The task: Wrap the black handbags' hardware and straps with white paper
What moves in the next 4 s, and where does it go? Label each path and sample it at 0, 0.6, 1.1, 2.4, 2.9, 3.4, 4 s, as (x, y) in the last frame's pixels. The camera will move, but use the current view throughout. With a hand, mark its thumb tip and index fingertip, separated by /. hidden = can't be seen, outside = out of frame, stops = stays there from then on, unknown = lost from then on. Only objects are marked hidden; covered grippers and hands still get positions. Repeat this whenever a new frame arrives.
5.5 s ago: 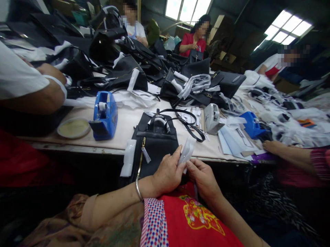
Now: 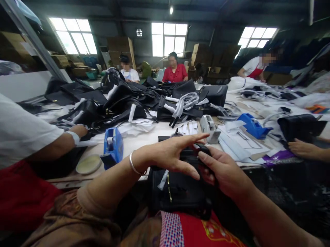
black backpack with gold zipper: (179, 180) (178, 174) (177, 170) (174, 168) (169, 170) (168, 164) (167, 162)
left hand: (193, 174)/(210, 139) (160, 130)/(154, 122) (152, 161)/(153, 159) (158, 167)/(158, 166) (153, 154)/(154, 152) (156, 147)/(158, 156) (149, 152)/(156, 161)
right hand: (199, 154)/(195, 156) (207, 182)/(203, 180) (196, 165)/(192, 164) (170, 165)/(168, 158) (155, 152)/(159, 151) (154, 145)/(156, 155) (149, 140)/(151, 149)

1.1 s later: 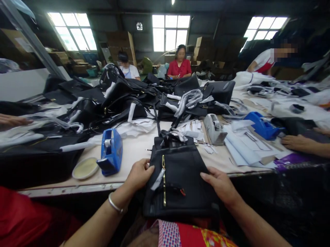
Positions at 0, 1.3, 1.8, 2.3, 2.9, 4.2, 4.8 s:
black backpack with gold zipper: (180, 178) (177, 175) (172, 180) (170, 174) (169, 171) (163, 179) (173, 177)
white wrapping paper: hidden hidden hidden hidden hidden (152, 160) (160, 166)
left hand: (153, 167)/(153, 164) (159, 174)/(159, 172) (154, 160)/(155, 157) (157, 155)/(160, 164) (149, 159)/(157, 168) (143, 170)/(148, 162) (156, 162)/(142, 145)
right hand: (202, 175)/(197, 171) (173, 171)/(171, 163) (156, 158)/(160, 156) (154, 152)/(157, 163) (149, 145)/(151, 155) (151, 147)/(149, 147) (159, 160)/(159, 158)

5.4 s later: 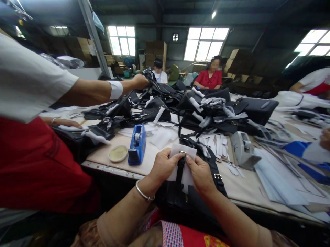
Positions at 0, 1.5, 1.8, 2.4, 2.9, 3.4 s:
black backpack with gold zipper: (196, 178) (196, 187) (194, 187) (193, 187) stops
white wrapping paper: (183, 165) (185, 182) (185, 183) (180, 179) (183, 182) (185, 176)
left hand: (182, 154)/(181, 156) (176, 173)/(185, 175) (180, 177)/(187, 175) (181, 173)/(182, 178) (186, 182)/(186, 188) (188, 180)/(186, 188)
right hand: (186, 156)/(182, 155) (182, 182)/(180, 175) (181, 181)/(180, 180) (187, 180)/(184, 182) (183, 181)/(183, 179) (189, 177)/(188, 165)

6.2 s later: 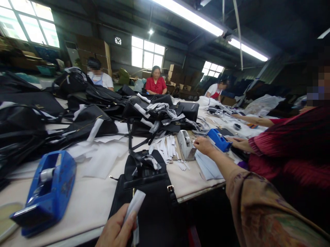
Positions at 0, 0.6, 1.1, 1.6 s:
right hand: (194, 144)/(195, 146) (197, 157)/(194, 157) (194, 150)/(192, 153) (190, 153)/(190, 156)

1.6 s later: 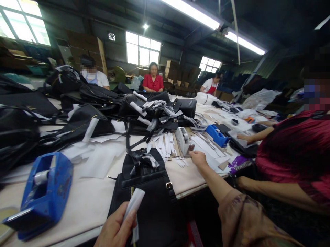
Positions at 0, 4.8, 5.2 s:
small clear tape roll: (185, 138) (187, 129) (186, 133)
right hand: (187, 148)/(188, 151) (189, 126)/(188, 127) (190, 129)/(186, 132)

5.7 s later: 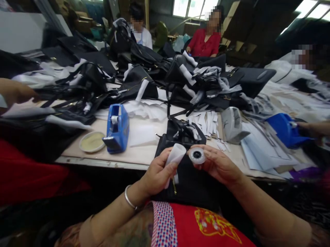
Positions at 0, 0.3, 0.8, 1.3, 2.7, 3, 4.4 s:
small clear tape roll: (197, 156) (186, 158) (186, 152) (186, 148) (238, 117) stops
left hand: (178, 164)/(181, 155) (175, 161)/(177, 161) (175, 161)/(177, 162) (175, 160)/(177, 161) (174, 154)/(176, 155) stops
right hand: (203, 150)/(193, 148) (189, 154)/(182, 150) (186, 152)/(185, 150) (189, 145)/(188, 144) (242, 113)/(241, 114) (238, 111)/(241, 112) (241, 112)/(243, 113)

